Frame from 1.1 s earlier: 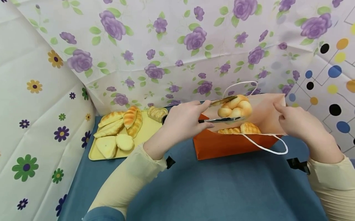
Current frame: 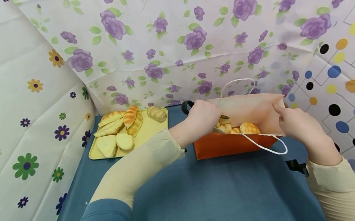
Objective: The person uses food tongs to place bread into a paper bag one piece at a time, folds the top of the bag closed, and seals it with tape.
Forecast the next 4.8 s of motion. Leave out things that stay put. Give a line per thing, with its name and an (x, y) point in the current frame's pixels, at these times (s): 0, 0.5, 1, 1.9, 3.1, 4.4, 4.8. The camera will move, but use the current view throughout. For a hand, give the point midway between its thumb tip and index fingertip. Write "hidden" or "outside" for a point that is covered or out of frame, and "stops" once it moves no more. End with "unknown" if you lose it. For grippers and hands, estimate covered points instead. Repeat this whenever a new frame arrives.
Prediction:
metal food tongs: (216, 121) (191, 109) (189, 110) (205, 110) (161, 133) (151, 122) (152, 122)
round knotted bun: (224, 127) (218, 131) (215, 134) (209, 132) stops
left hand: (210, 127) (206, 124) (205, 122) (205, 112) (162, 134) (150, 125) (150, 125)

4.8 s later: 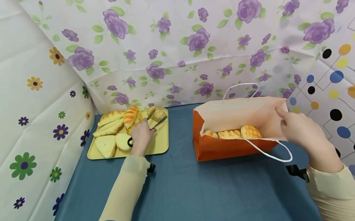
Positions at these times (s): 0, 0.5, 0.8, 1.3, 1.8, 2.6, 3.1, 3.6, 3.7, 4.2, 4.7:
metal food tongs: (152, 122) (152, 122) (152, 122) (150, 124) (151, 123) (155, 122) (161, 120) (173, 122) (177, 123) (195, 124) (206, 125)
pale ridged bread roll: (158, 115) (157, 115) (157, 115) (155, 116) (158, 112) (167, 107) (176, 103) (192, 103) (197, 105) (222, 108) (232, 115)
left hand: (151, 125) (150, 125) (150, 125) (148, 126) (150, 126) (153, 124) (157, 124) (168, 127) (171, 127) (190, 127) (201, 127)

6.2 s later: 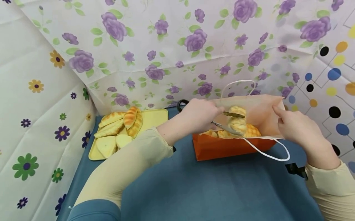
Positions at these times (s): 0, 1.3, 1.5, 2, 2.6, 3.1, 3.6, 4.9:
metal food tongs: (221, 120) (215, 127) (215, 127) (215, 125) (218, 123) (215, 118) (203, 121) (133, 147)
pale ridged bread roll: (237, 120) (226, 131) stops
left hand: (218, 121) (208, 126) (206, 125) (205, 120) (213, 124) (215, 120) (203, 121) (133, 147)

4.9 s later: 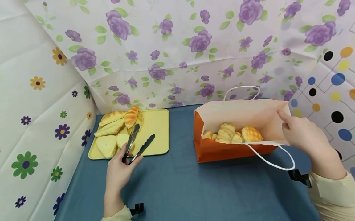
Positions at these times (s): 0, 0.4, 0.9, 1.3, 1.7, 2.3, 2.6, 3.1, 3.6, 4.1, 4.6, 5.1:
metal food tongs: (135, 147) (123, 146) (121, 142) (122, 133) (123, 128) stops
left hand: (135, 147) (124, 147) (120, 143) (123, 136) (124, 131) (124, 130) (124, 132) (124, 130) (123, 129) stops

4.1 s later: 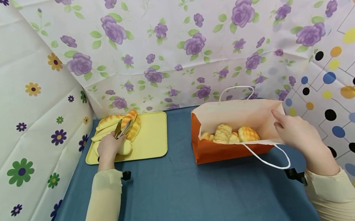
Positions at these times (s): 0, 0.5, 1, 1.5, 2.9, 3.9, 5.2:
metal food tongs: (121, 131) (120, 130) (120, 130) (128, 135) (167, 121) (222, 121) (239, 132)
orange striped croissant: (129, 120) (127, 118) (128, 115) (140, 119) (193, 105) (246, 124) (251, 133)
left hand: (119, 132) (118, 131) (119, 130) (127, 135) (166, 123) (221, 122) (228, 133)

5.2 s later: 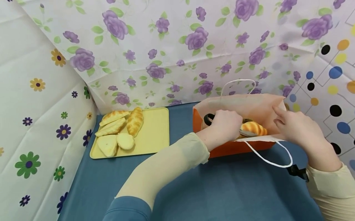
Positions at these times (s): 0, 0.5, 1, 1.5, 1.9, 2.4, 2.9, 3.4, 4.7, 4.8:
metal food tongs: (241, 128) (237, 127) (237, 125) (233, 117) (213, 108) (191, 110) (156, 136) (134, 146) (131, 128) (131, 128)
left hand: (229, 130) (230, 131) (231, 132) (231, 121) (213, 108) (188, 113) (155, 136) (132, 145) (131, 134) (131, 133)
right hand: (270, 114) (270, 115) (270, 115) (270, 112) (274, 108) (278, 108) (276, 107) (275, 108) (272, 109) (272, 109)

